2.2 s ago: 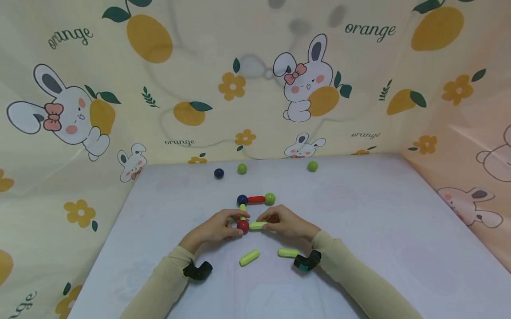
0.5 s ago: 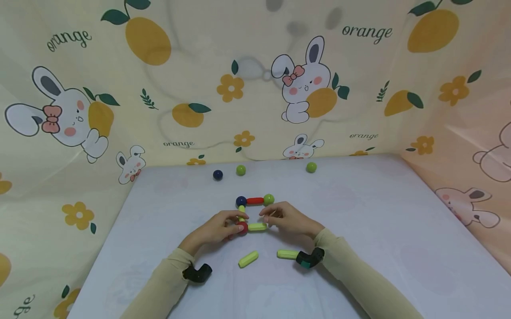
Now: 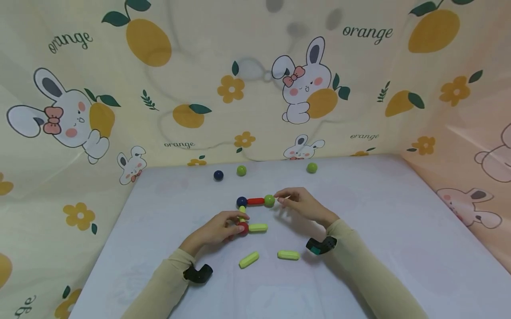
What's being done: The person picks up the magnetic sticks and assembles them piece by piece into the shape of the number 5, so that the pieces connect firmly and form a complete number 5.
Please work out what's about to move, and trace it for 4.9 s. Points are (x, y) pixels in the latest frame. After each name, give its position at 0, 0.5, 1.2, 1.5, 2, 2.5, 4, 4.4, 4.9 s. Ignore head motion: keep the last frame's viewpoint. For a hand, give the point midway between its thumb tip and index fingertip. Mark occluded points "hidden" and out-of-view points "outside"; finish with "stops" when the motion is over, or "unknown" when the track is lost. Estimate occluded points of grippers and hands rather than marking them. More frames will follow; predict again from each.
green magnetic ball: (311, 167) (311, 167) (311, 167) (307, 174) (294, 185) (284, 201) (272, 225) stops
right hand: (281, 198) (309, 172) (315, 165) (310, 173) (297, 184) (286, 200) (275, 226) stops

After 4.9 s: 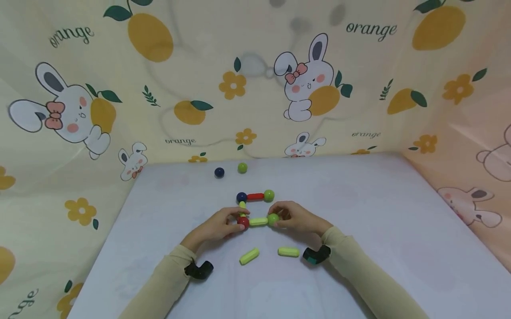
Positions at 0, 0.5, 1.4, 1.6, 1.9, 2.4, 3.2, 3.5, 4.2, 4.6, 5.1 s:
yellow-green magnetic stick: (288, 252) (288, 252) (288, 252) (288, 252) (288, 252) (288, 251) (285, 243) (284, 237) (282, 230) (280, 229) (278, 229)
right hand: (275, 220) (275, 216) (282, 210) (285, 214) (289, 229) (288, 250) (287, 242) (287, 236) (286, 227) (284, 226) (282, 226)

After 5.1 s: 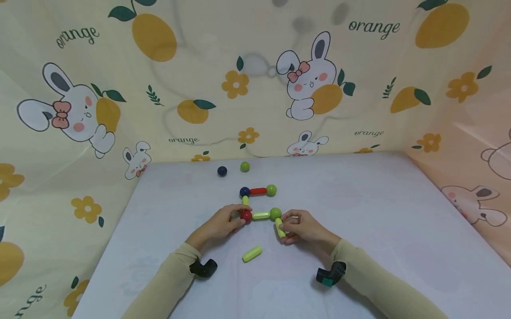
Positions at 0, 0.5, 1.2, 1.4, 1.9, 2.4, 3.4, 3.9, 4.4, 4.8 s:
left hand: (254, 216) (254, 215) (254, 215) (254, 215) (254, 215) (253, 215) (233, 190) (226, 167) (229, 175) (229, 176)
right hand: (285, 224) (283, 223) (283, 212) stops

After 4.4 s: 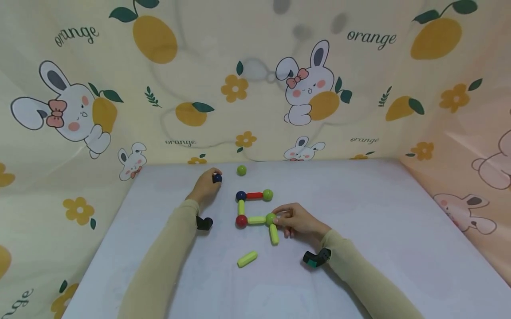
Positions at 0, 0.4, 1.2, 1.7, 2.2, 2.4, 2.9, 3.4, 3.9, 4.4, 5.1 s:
dark blue magnetic ball: (217, 177) (217, 179) (237, 193) (248, 201) (258, 213) (265, 229) (269, 245) (274, 249) (279, 250) stops
left hand: (225, 178) (225, 179) (246, 194) (258, 202) (267, 213) (272, 228) (276, 247) (279, 254) (279, 254) (265, 245) (251, 255)
right hand: (277, 218) (277, 218) (277, 218) (277, 217) (277, 217) (277, 217) (277, 218) (276, 217) (277, 217) (277, 218) (282, 234)

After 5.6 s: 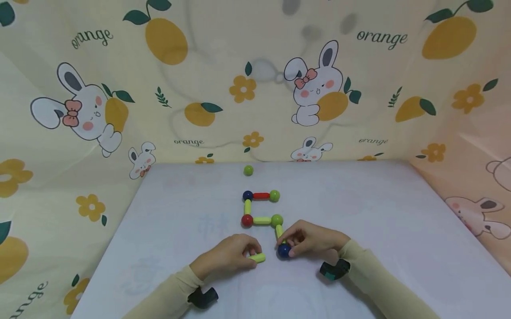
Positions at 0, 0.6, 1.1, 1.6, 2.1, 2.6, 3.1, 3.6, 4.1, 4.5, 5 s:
yellow-green magnetic stick: (255, 258) (260, 252) (261, 250) (264, 248) stops
green magnetic ball: (248, 171) (248, 171) (248, 171) (248, 171) (248, 171) (248, 171) (248, 171) (248, 171) (250, 171) (243, 174) (237, 177)
left hand: (263, 260) (268, 252) (270, 249) (273, 247) (275, 248) (276, 247) (265, 218) (248, 180) (259, 172) (250, 176) (243, 176)

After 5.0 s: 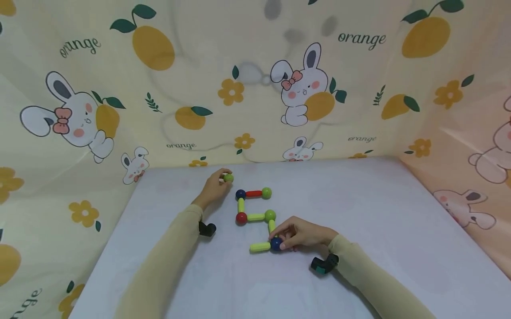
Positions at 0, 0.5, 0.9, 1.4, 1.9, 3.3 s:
green magnetic ball: (228, 178) (224, 186) (228, 200) (227, 220) (238, 241) (243, 249)
left hand: (235, 177) (231, 184) (236, 199) (235, 221) (246, 243) (252, 250)

